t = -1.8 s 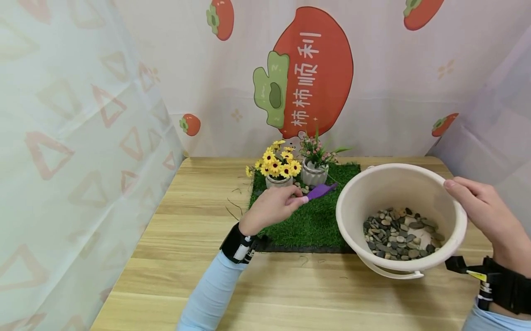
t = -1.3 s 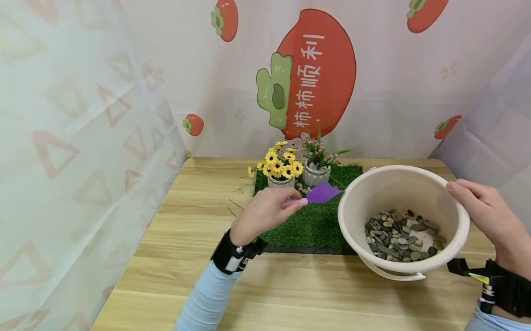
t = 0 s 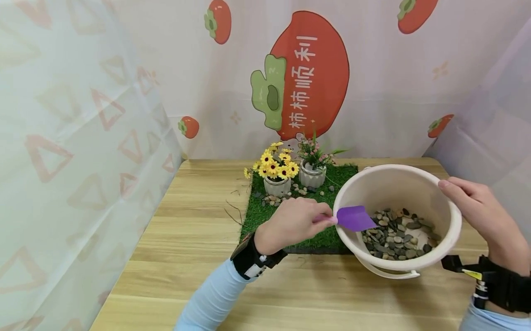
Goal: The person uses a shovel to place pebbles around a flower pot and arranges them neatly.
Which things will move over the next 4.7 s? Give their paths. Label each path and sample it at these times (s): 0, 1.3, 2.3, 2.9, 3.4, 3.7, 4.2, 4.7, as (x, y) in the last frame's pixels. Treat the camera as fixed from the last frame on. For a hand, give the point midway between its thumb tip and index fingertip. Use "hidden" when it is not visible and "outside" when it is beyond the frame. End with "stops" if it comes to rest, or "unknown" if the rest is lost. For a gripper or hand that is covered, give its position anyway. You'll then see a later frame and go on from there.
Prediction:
purple shovel with pink handle: (347, 218) (374, 228) (377, 236) (379, 237) (379, 236) (378, 235) (388, 236) (397, 227)
scoopful of pebbles: hidden hidden hidden hidden hidden hidden (408, 240) (416, 230)
left hand: (331, 222) (363, 228) (359, 232) (363, 233) (362, 237) (359, 235) (372, 239) (382, 234)

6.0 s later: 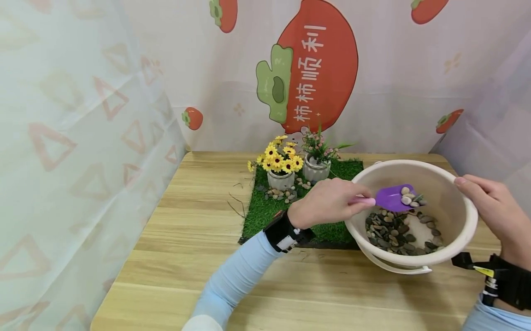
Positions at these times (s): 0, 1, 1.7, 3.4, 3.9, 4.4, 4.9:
purple shovel with pink handle: (386, 200) (340, 180) (318, 185) (328, 179) (328, 173) (326, 174) (310, 179)
cream plastic bucket: (411, 216) (426, 214) stops
scoopful of pebbles: (411, 198) (361, 174) (334, 178) (328, 188) stops
left hand: (371, 204) (325, 187) (305, 191) (310, 186) (313, 181) (311, 181) (295, 188)
right hand: (449, 188) (472, 187) (475, 187) (471, 188) (472, 188) (471, 188) (477, 189)

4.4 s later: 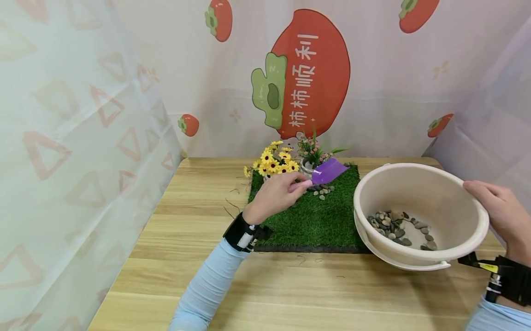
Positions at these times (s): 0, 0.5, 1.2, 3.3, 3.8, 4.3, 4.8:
purple shovel with pink handle: (320, 177) (305, 183) (267, 191) (219, 178) (219, 175) (220, 179) (219, 186)
cream plastic bucket: (420, 216) (420, 216) (428, 216) (433, 218) stops
left hand: (306, 185) (290, 192) (252, 202) (209, 192) (210, 189) (212, 190) (213, 196)
right hand: (461, 189) (466, 190) (470, 193) (477, 198) stops

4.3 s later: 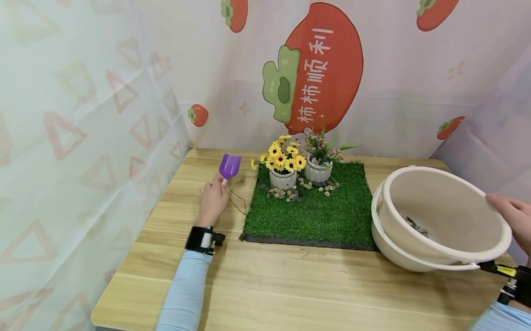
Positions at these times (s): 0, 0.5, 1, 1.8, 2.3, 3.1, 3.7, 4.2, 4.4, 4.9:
purple shovel with pink handle: (228, 171) (227, 177) (226, 180) (227, 182) (227, 181) (227, 185) stops
left hand: (219, 181) (219, 187) (219, 189) (219, 192) (227, 188) (334, 194) (385, 212) (391, 209) (391, 212) (394, 215)

